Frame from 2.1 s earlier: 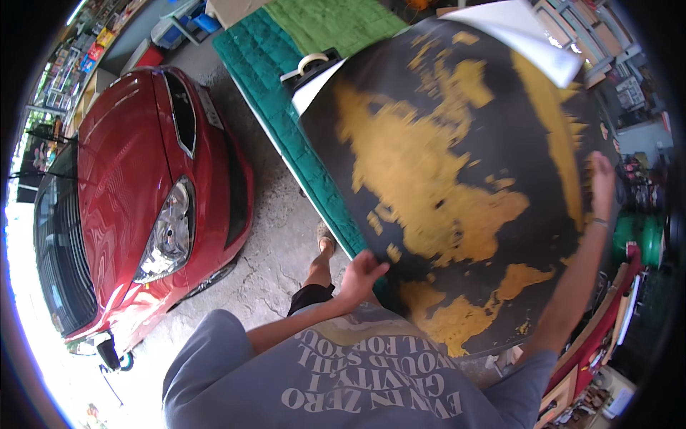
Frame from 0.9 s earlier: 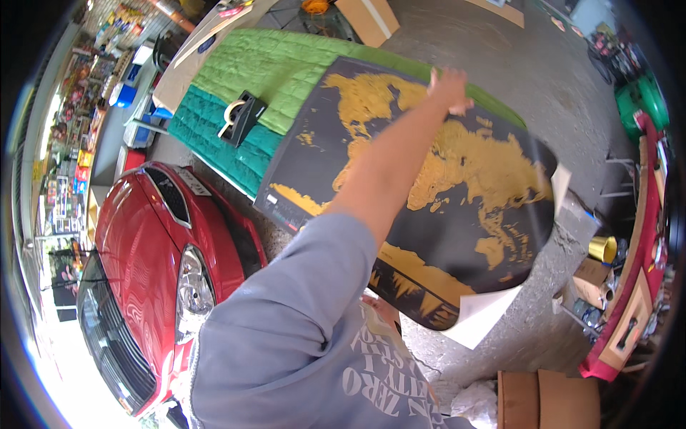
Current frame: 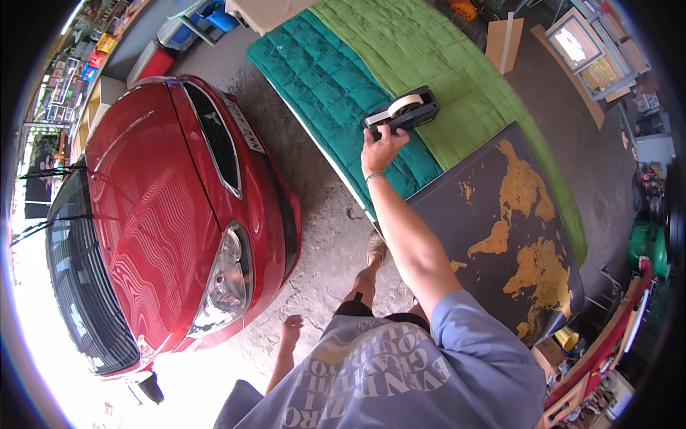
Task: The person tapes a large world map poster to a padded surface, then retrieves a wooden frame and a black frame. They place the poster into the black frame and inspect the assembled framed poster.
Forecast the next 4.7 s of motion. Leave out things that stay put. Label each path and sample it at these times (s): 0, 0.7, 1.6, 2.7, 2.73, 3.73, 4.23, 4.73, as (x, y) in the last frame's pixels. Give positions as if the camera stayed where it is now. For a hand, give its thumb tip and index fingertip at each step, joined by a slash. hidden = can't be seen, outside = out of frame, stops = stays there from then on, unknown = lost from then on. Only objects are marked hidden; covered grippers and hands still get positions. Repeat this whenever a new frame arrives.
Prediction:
black tape dispenser: (402, 113) (409, 128) stops
small piece of tape: hidden hidden (451, 250) (551, 332) (553, 326) (566, 295) stops
left hand: (298, 316)/(301, 316) (310, 274)/(312, 272) (365, 259)/(369, 254) (553, 313)/(567, 298) (552, 313)/(567, 298) unknown
right hand: (367, 132)/(380, 127) (395, 152)/(397, 151) (454, 252)/(455, 249) (550, 336)/(548, 335) (554, 330)/(552, 328) (569, 295)/(566, 294) (568, 294)/(565, 294) (564, 293)/(563, 288)

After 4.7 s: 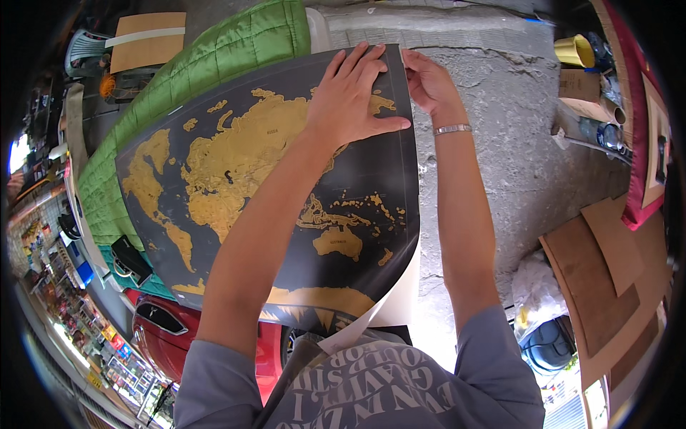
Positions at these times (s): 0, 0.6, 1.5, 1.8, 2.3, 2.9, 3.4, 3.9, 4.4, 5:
small piece of tape: hidden hidden hidden hidden hidden hidden (152, 282) (307, 293) (438, 303) (427, 300)
left hand: (405, 123)/(383, 70) (407, 125)/(369, 52) (245, 290)/(265, 303) (197, 311)/(231, 306) (173, 320)/(181, 317) (206, 314)/(210, 312) (196, 316)/(198, 314) (217, 303)/(214, 292) (377, 317)/(404, 296) (390, 312)/(418, 312)
right hand: (404, 52)/(393, 51) (402, 43)/(393, 55) (514, 228)/(496, 236) (327, 276)/(329, 282) (155, 300)/(156, 286) (141, 280)/(145, 276) (158, 288)/(155, 279) (303, 306)/(306, 293) (415, 308)/(440, 302) (428, 304)/(428, 299)

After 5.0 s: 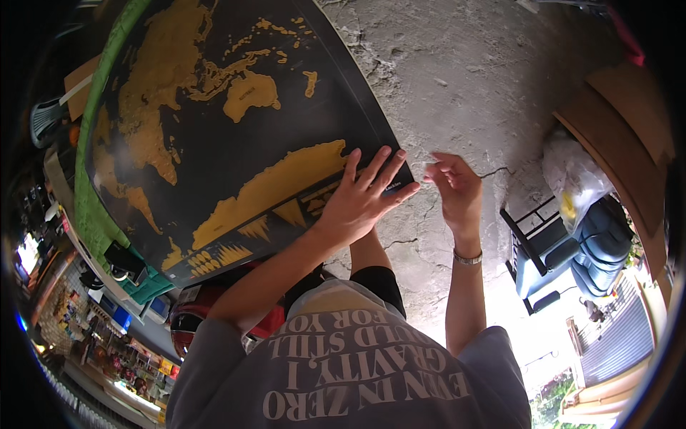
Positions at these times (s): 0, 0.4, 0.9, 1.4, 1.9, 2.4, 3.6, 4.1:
small piece of tape: (428, 164) (412, 167) (411, 164) (411, 161) (409, 155) hidden hidden hidden
left hand: (389, 204)/(421, 183) (386, 203)/(421, 185) (388, 201)/(421, 185) (388, 199)/(422, 183) (395, 201)/(424, 184) (381, 189)/(391, 165) outside outside/(410, 9)
right hand: (432, 168)/(429, 163) (418, 166)/(415, 165) (415, 165)/(413, 165) (413, 166)/(415, 165) (406, 164)/(391, 155) (400, 145)/(398, 145) (576, 47)/(571, 54) unknown

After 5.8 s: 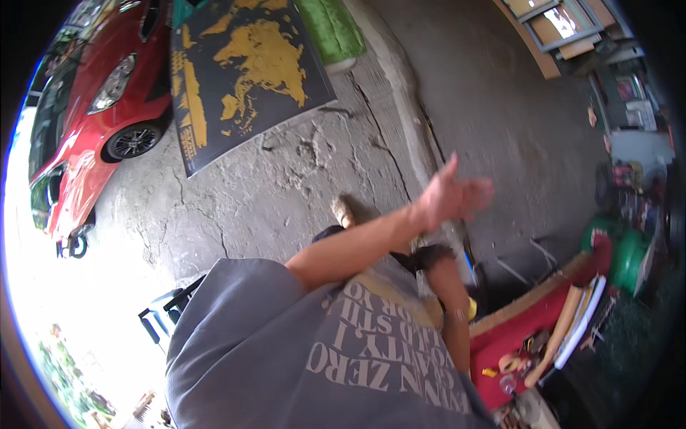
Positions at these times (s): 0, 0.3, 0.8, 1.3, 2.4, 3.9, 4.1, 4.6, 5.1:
black and gold world map poster on backing board: (238, 70) (238, 70) (238, 70) (238, 70) (238, 70) (238, 70) (238, 70) (240, 54) (240, 54)
black cloth: (427, 258) (444, 217) (415, 183) (428, 189) (523, 341) stops
left hand: (450, 152)/(485, 179) (398, 110)/(433, 128) (394, 176)/(410, 191) (418, 175)/(419, 198) (429, 176)/(419, 180) (261, 137)/(242, 135) (227, 167)/(216, 173) (185, 147)/(185, 152) (185, 145)/(189, 155)
right hand: (455, 280)/(460, 272) (464, 220)/(457, 208) (433, 168)/(438, 156) (471, 174)/(470, 181) (517, 328)/(510, 323) (337, 78)/(344, 77) (346, 89)/(354, 94) (346, 82)/(351, 96) (352, 81)/(354, 92)

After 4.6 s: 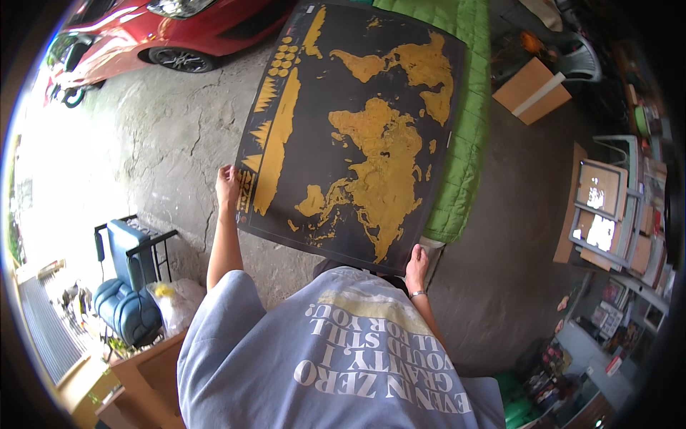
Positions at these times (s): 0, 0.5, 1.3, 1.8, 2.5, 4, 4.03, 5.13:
black and gold world map poster on backing board: (356, 129) (355, 125) (354, 147) (353, 146) (354, 146) (403, 221) (409, 225) (573, 298)
left hand: (233, 167)/(229, 168) (233, 162)/(231, 170) (221, 155)/(236, 155) (221, 147)/(233, 148) (227, 134)/(239, 127) (449, 159)/(452, 164) (456, 165)/(458, 171) (593, 267)/(590, 269)
right hand: (418, 243)/(410, 251) (422, 244)/(415, 245) (435, 239)/(431, 234) (440, 236)/(437, 230) (421, 239)/(413, 248) (291, 286)/(290, 283) (292, 286)/(291, 284) (479, 343)/(475, 341)

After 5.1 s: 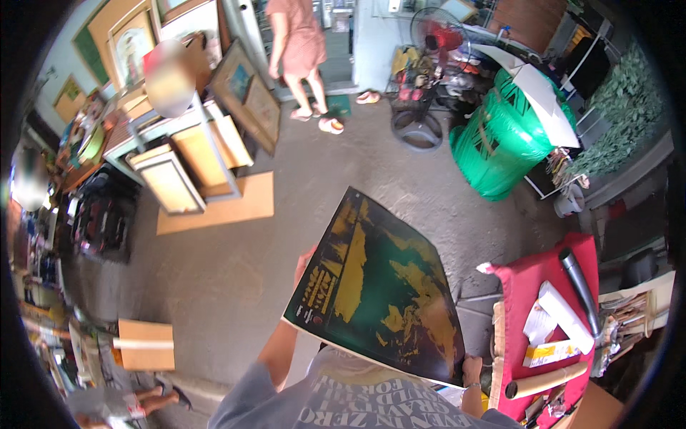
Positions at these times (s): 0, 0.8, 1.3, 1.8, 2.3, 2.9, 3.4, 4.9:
black and gold world map poster on backing board: (381, 284) (400, 135) (383, 75) (366, 55) (348, 49) (323, 26) (309, 18) outside
left hand: (321, 259)/(325, 249) (370, 76)/(367, 68) (361, 36)/(356, 32) (341, 24)/(337, 22) (322, 15)/(319, 12) (304, 2)/outside outside outside
right hand: (466, 355)/(463, 358) (454, 230)/(453, 238) (429, 146)/(428, 153) (420, 107)/(420, 113) (407, 100)/(409, 103) (371, 59)/(370, 60) (344, 47)/(345, 51) (350, 16)/(350, 19)

